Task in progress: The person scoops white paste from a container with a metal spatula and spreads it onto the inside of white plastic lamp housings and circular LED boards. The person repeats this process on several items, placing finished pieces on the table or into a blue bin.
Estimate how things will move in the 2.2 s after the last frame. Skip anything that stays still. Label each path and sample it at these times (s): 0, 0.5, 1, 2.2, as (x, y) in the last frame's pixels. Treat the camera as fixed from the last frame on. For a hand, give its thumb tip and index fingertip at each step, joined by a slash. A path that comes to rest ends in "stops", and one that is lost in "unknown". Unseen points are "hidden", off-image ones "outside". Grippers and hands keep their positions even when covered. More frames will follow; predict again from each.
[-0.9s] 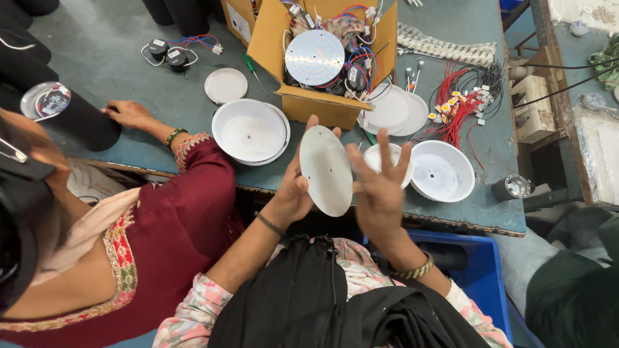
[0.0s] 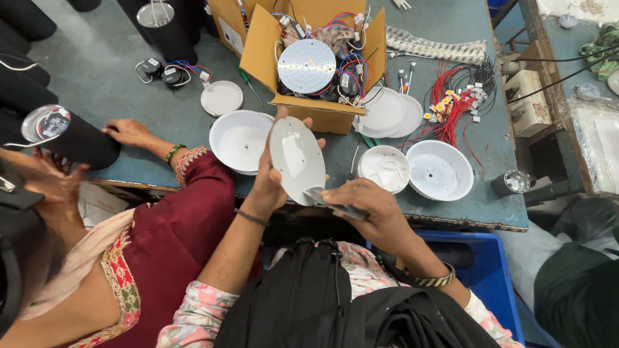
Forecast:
round LED board: (297, 160) (315, 183) (333, 191) (328, 179)
metal spatula: (335, 203) (353, 180) (358, 167) (353, 169)
left hand: (273, 176)/(287, 112) (287, 202)/(316, 126) (326, 217)/(327, 138) (296, 174)/(332, 129)
right hand: (342, 209)/(332, 193) (347, 182)/(348, 176) (364, 176)/(360, 163) (360, 179)/(343, 159)

